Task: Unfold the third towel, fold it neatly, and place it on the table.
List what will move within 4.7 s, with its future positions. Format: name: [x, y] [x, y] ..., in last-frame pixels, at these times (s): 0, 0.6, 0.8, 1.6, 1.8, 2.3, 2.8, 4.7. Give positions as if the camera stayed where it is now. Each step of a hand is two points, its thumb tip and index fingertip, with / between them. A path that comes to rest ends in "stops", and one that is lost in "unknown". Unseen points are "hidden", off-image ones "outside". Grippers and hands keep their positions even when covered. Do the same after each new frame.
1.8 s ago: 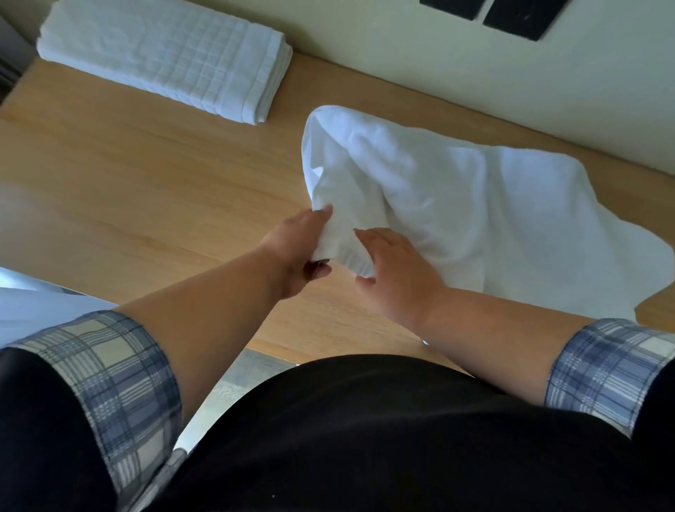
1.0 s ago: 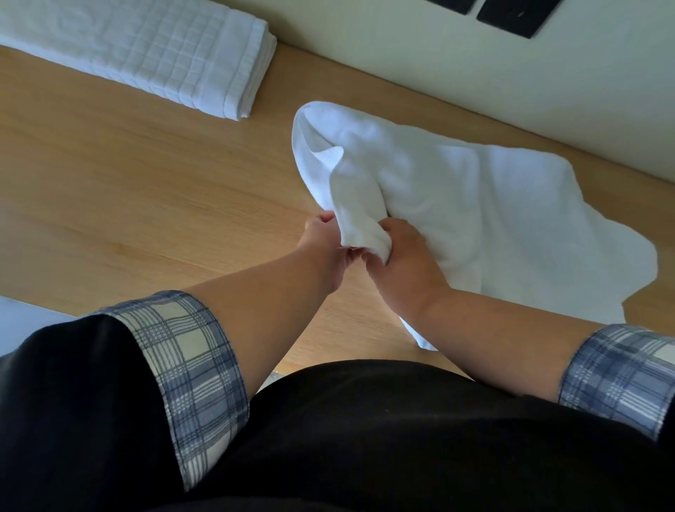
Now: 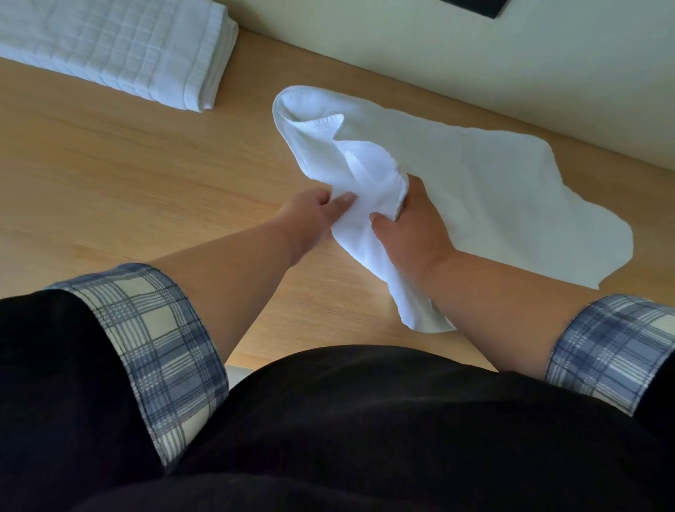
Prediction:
white towel with embossed lettering: [459, 201] [430, 204] [423, 203] [412, 211] [425, 215] [418, 214] [391, 202] [423, 222]
left hand: [351, 192]/[352, 204] [260, 219]/[258, 229] [241, 251]/[237, 252] [237, 184]/[252, 173] [299, 186]/[300, 142] [273, 79]/[279, 109] [261, 131]/[264, 95] [307, 112]/[288, 61]
right hand: [377, 213]/[390, 177] [307, 217]/[297, 211] [296, 209]/[292, 215] [284, 247]/[273, 236] [393, 169]/[409, 149] [384, 143]/[377, 134] [242, 262]/[224, 248] [324, 308]/[312, 266]

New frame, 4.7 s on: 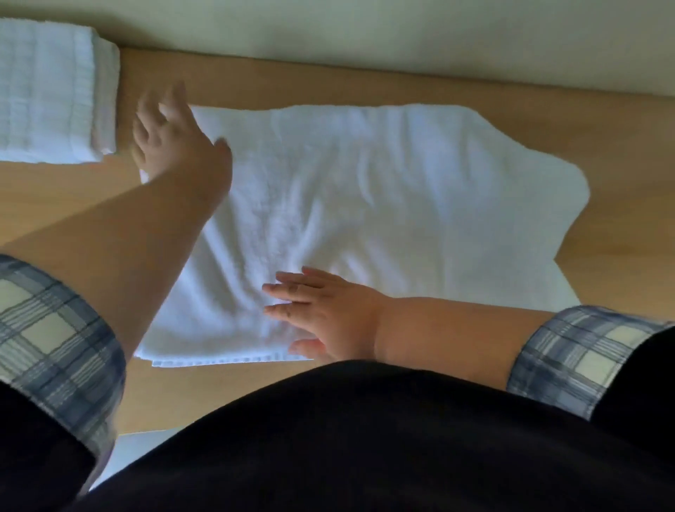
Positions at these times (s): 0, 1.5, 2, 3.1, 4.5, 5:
white towel with embossed lettering: [364, 232] [503, 221] [472, 221] [484, 222] [415, 217] [415, 217]
left hand: [215, 134]/[174, 82] [577, 271]/[544, 235] [610, 323]/[609, 262] [606, 262]/[596, 232] [558, 261]/[542, 218] [545, 253]/[533, 217]
right hand: [289, 342]/[266, 299] [624, 124]/[620, 121] [596, 194]/[588, 196] [624, 226]/[625, 222] [540, 198]/[531, 168] [557, 256]/[548, 223]

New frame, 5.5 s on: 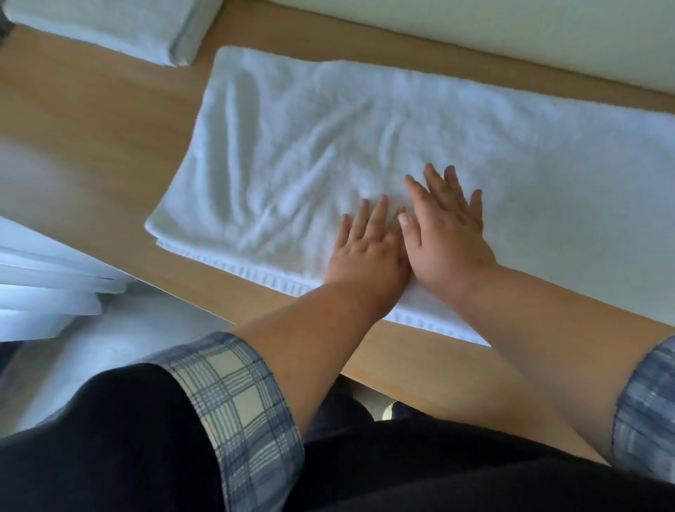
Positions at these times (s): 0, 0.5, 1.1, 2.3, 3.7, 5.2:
left hand: [406, 249]/[399, 205] [278, 233]/[244, 198] [299, 126]/[301, 96] [257, 169]/[260, 161] [278, 176]/[284, 138] [283, 184]/[287, 139]
right hand: [406, 213]/[409, 176] [296, 195]/[300, 165] [278, 163]/[312, 125] [292, 161]/[312, 126] [289, 169]/[310, 132] [417, 212]/[469, 190]

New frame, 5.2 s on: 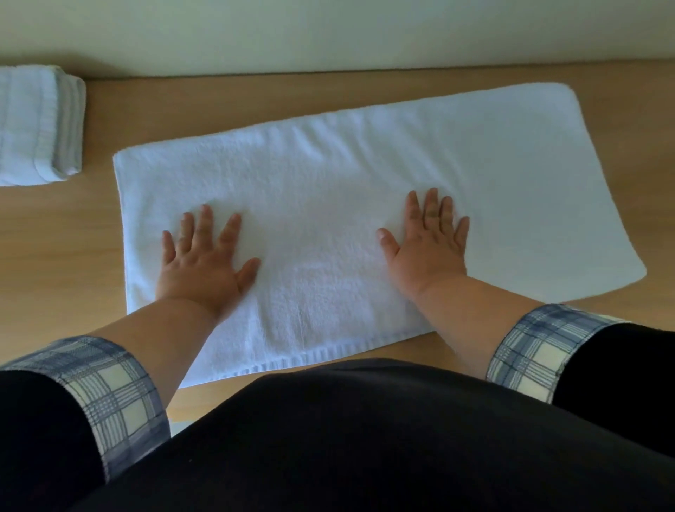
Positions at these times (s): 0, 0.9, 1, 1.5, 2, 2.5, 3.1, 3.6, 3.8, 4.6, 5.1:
white towel with embossed lettering: [359, 222] [359, 222] [359, 222] [359, 222] [359, 222] [409, 202] [406, 199] [403, 198] [411, 204] [369, 226] [259, 253]
left hand: [252, 256]/[234, 211] [548, 269]/[540, 218] [571, 284]/[565, 231] [508, 184]/[471, 150] [586, 136]/[569, 100] [613, 233]/[605, 195] [646, 216]/[634, 202] outside outside [529, 361]/[526, 309] [146, 414]/[187, 384]
right hand: [385, 229]/[415, 193] [564, 252]/[584, 216] [569, 251]/[585, 217] [579, 247]/[576, 212] [577, 250]/[577, 212] [632, 236]/[633, 217] [628, 178]/[647, 193] [594, 117]/[568, 88] [596, 112]/[571, 85] [458, 26]/outside [120, 151]/[124, 93]

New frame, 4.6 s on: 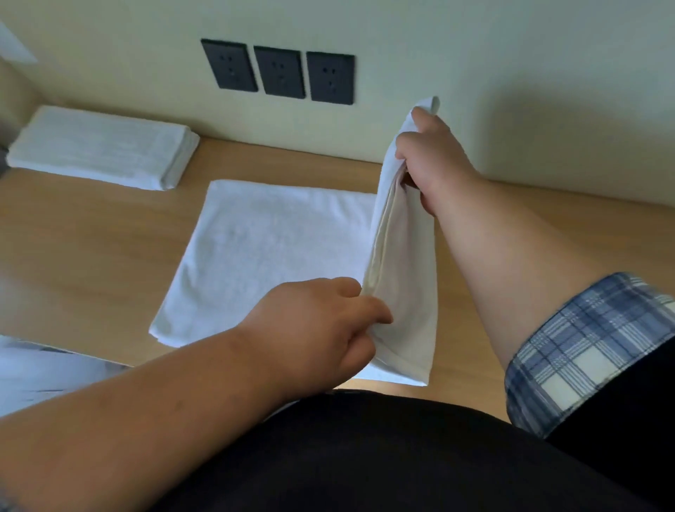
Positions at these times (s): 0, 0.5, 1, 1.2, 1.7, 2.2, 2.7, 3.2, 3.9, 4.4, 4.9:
white towel with embossed lettering: [337, 259] [282, 266] [296, 268] [295, 269] [312, 278] [342, 295] [339, 294] [340, 286] stops
left hand: [368, 329]/[393, 314] [157, 316]/[184, 314] [162, 335]/[171, 320] [205, 313]/[220, 285] [277, 300]/[266, 269] [259, 246]/[228, 238] [251, 224]/[243, 223] [265, 253]/[239, 224] [312, 390]/[322, 333] [302, 375]/[314, 325] [333, 333]/[337, 289]
right hand: [403, 151]/[399, 134] [203, 179]/[219, 149] [204, 212]/[202, 189] [261, 231]/[253, 220] [327, 271]/[341, 237] [399, 236]/[427, 230] [409, 220]/[411, 231] [413, 256]/[433, 244] [353, 385]/[376, 325] [372, 379]/[378, 327] [340, 313]/[359, 282]

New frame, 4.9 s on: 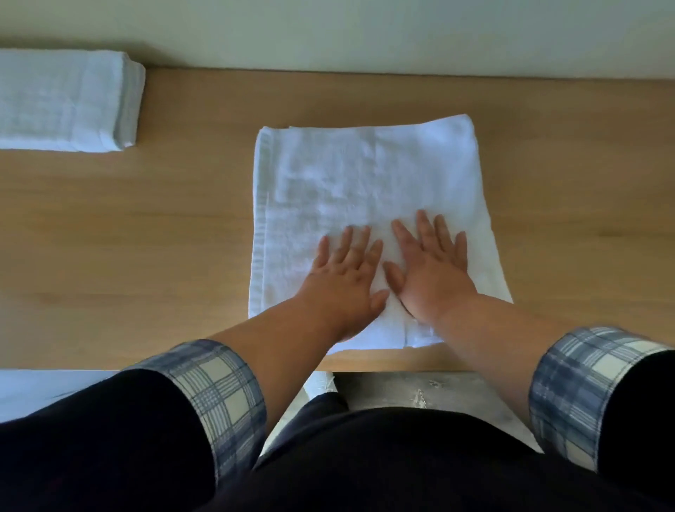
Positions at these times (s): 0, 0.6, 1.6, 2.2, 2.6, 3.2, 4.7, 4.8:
left hand: [386, 286]/[379, 236] [336, 162]/[313, 126] [360, 262]/[343, 221] stops
right hand: [386, 262]/[398, 222] [379, 264]/[398, 218] [381, 261]/[398, 215] [382, 260]/[397, 213] [352, 185]/[358, 150] [343, 193]/[329, 166] [433, 315]/[442, 256] [444, 318]/[456, 258]

